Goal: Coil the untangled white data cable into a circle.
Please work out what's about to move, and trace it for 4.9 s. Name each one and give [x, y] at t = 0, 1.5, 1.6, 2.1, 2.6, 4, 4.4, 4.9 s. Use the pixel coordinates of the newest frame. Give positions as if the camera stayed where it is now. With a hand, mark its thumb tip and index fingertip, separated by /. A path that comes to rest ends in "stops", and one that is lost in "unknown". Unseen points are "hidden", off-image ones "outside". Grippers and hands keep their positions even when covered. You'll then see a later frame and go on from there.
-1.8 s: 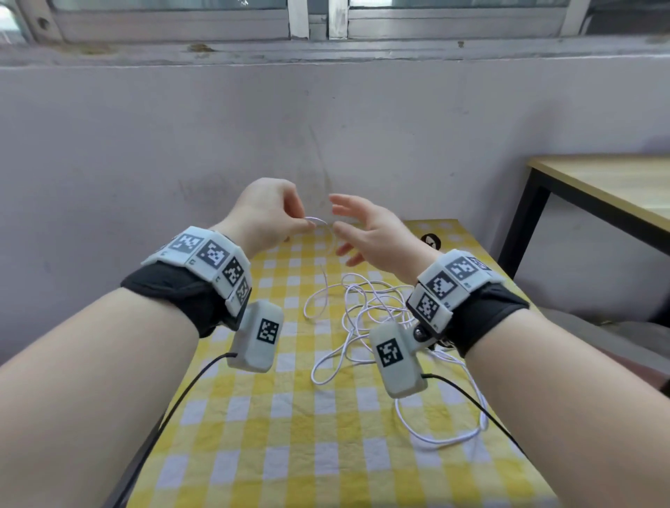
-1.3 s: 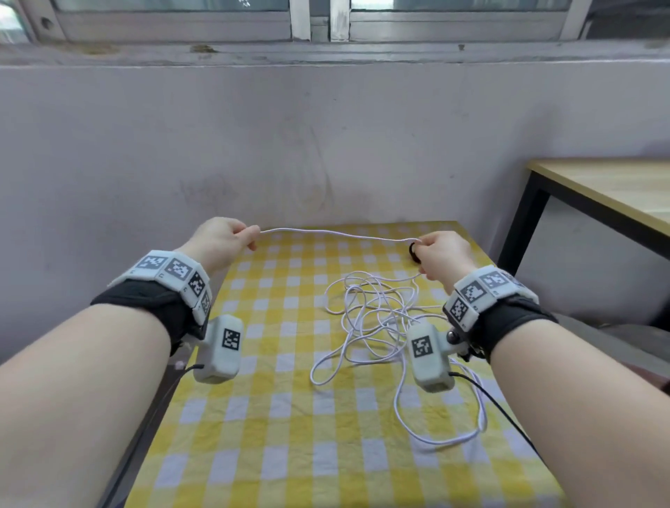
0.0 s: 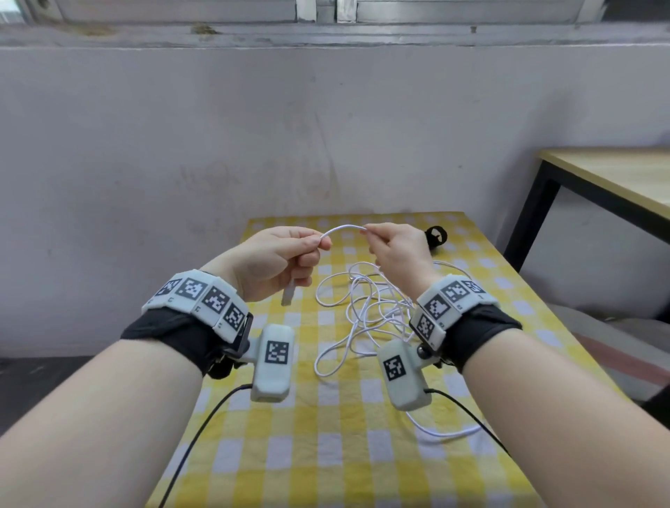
white data cable: [366, 306] [365, 312] [365, 309] [354, 318] [360, 319] [359, 314] [359, 308] [359, 306]
left hand: [318, 240]/[329, 249] [234, 216]/[248, 210] [215, 218]/[228, 210] [294, 235]/[314, 230] [333, 254]/[332, 285] [316, 235]/[304, 257] [300, 238]/[295, 256] [309, 232]/[302, 247]
right hand: [365, 227]/[359, 226] [362, 256]/[359, 268] [376, 253]/[376, 267] [325, 278]/[315, 279] [323, 269]/[317, 255] [325, 243]/[333, 264] [347, 242]/[352, 262] [347, 232]/[349, 253]

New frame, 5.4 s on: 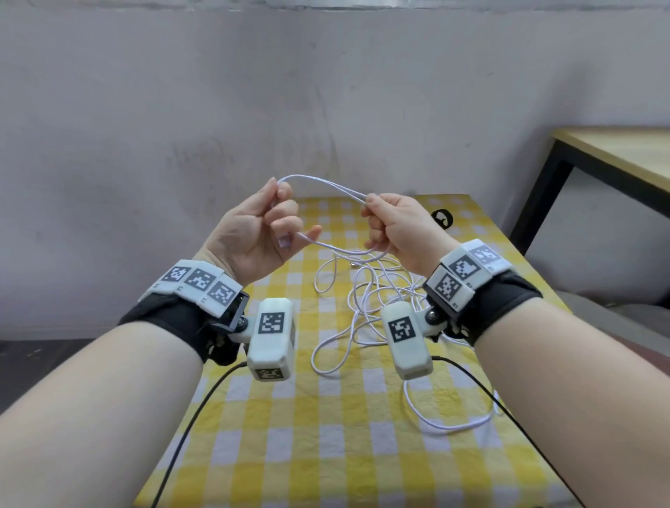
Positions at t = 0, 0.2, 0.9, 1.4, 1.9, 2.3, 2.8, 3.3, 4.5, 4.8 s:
white data cable: [364, 288] [364, 288] [384, 292] [390, 294] [377, 300] [373, 300] [374, 297] [359, 294] [364, 292] [370, 294]
left hand: [278, 180]/[279, 195] [267, 178]/[271, 192] [193, 185]/[191, 191] [193, 189]/[193, 194] [301, 203]/[310, 214] [323, 221]/[324, 238] [324, 229]/[317, 245] [303, 192]/[290, 209] [280, 202]/[278, 215] [277, 199]/[272, 214]
right hand: [369, 197]/[364, 213] [364, 206]/[357, 219] [388, 214]/[398, 229] [396, 212]/[391, 217] [314, 246]/[304, 244] [339, 207]/[339, 203] [393, 188]/[390, 190] [320, 211]/[324, 230] [350, 205]/[356, 216] [349, 235]/[353, 230]

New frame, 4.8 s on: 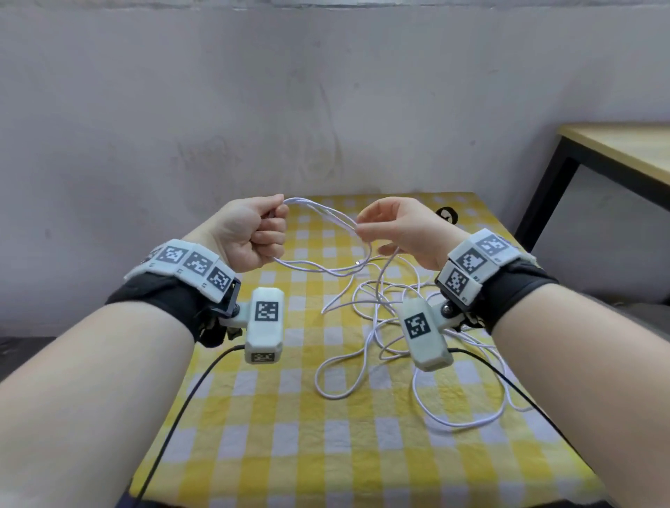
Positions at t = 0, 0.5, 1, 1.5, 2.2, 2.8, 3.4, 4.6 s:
white data cable: [375, 291] [387, 291] [386, 291] [376, 300] [377, 299] [378, 298] [363, 295] [348, 275]
left hand: [283, 196]/[278, 211] [227, 201]/[222, 214] [238, 196]/[237, 207] [295, 193]/[297, 203] [325, 213]/[319, 232] [306, 219]/[293, 240] [299, 213]/[294, 234] [302, 221]/[302, 236]
right hand: [354, 232]/[358, 227] [396, 226]/[409, 227] [398, 221]/[390, 225] [340, 259]/[325, 260] [361, 246]/[353, 234] [410, 234]/[422, 225] [326, 238]/[337, 247] [352, 233]/[358, 240]

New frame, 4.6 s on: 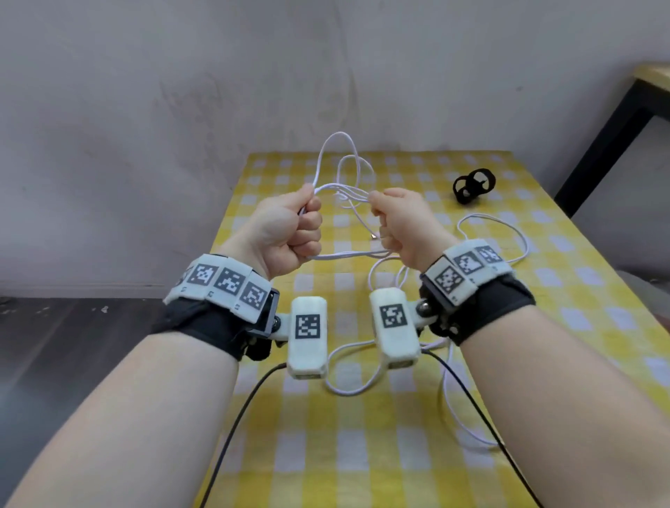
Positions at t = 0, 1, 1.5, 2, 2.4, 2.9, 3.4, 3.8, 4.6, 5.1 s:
white data cable: [366, 253] [371, 246] [376, 249] [378, 250] [378, 250] [385, 246] [388, 247] [388, 243] [375, 242] [374, 234]
left hand: [311, 184]/[311, 204] [314, 187]/[312, 205] [342, 184]/[337, 204] [333, 178]/[327, 201] [324, 175]/[317, 196] [267, 169]/[267, 182] [224, 176]/[230, 184] [264, 154]/[275, 158] [305, 170]/[306, 186] [297, 182]/[305, 197]
right hand: [373, 201]/[380, 210] [371, 158]/[380, 158] [357, 164]/[349, 153] [356, 183]/[371, 204] [373, 201]/[383, 206] [398, 188]/[389, 168] [399, 193]/[400, 184] [381, 211]/[370, 211] [343, 213]/[345, 179] [393, 148]/[390, 167]

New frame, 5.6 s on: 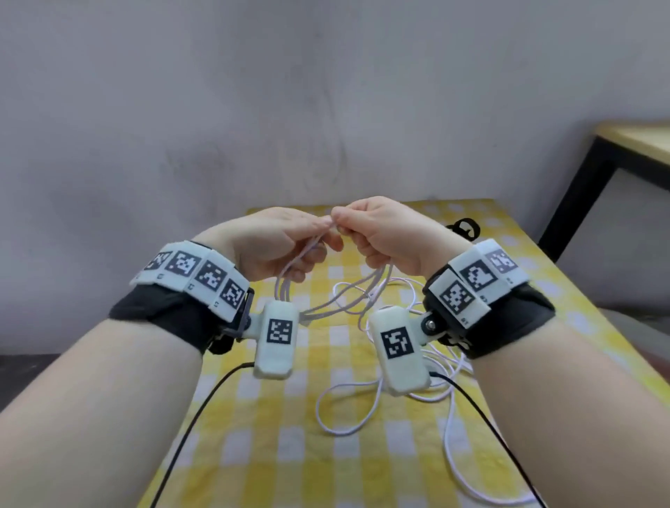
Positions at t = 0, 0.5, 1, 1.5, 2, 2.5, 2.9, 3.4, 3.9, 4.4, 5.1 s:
white data cable: [364, 301] [362, 292] [353, 305] [355, 284] [360, 281] [359, 282] [360, 283] [378, 323] [377, 324] [383, 326] [366, 309]
left hand: [331, 217]/[337, 245] [292, 181]/[290, 207] [299, 166]/[274, 201] [241, 161]/[238, 186] [301, 191]/[332, 212] [306, 203]/[314, 214] [301, 215]/[314, 222] [328, 187]/[352, 204] [252, 174]/[250, 179] [238, 168]/[238, 181] [305, 167]/[301, 200]
right hand: [332, 211]/[347, 234] [355, 181]/[354, 206] [308, 198]/[330, 228] [322, 216]/[336, 245] [343, 203]/[324, 232] [342, 205]/[331, 236] [343, 190]/[343, 222] [313, 206]/[313, 222] [319, 235]/[326, 235] [401, 235]/[395, 239] [340, 237]/[333, 220]

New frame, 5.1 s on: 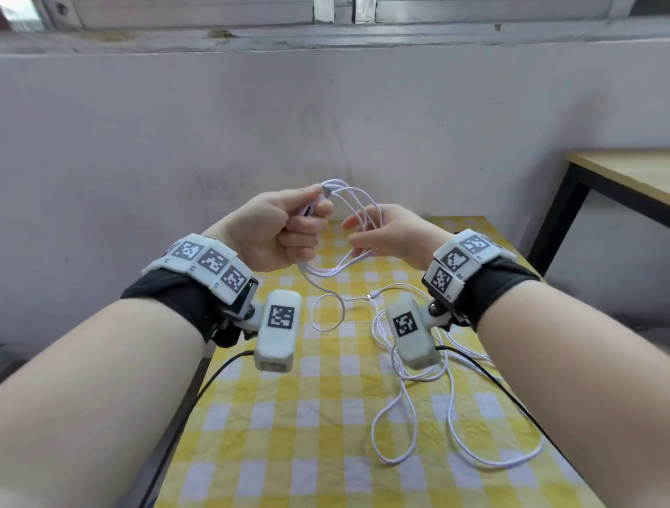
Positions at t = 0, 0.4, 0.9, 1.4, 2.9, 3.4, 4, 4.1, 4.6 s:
white data cable: [372, 299] [366, 308] [364, 314] [355, 313] [347, 307] [338, 279] [341, 266] [335, 271] [308, 238]
left hand: [326, 187]/[323, 211] [305, 189]/[308, 213] [322, 199]/[323, 223] [274, 179]/[277, 199] [307, 218]/[312, 234] [298, 208]/[297, 229] [299, 199]/[301, 220] [288, 190]/[292, 209] [249, 180]/[261, 193]
right hand: [350, 243]/[345, 229] [371, 185]/[376, 204] [373, 185]/[381, 199] [320, 279]/[332, 293] [301, 245]/[314, 242] [347, 225]/[347, 232] [351, 191]/[344, 218] [334, 207]/[329, 233] [340, 296]/[301, 299]

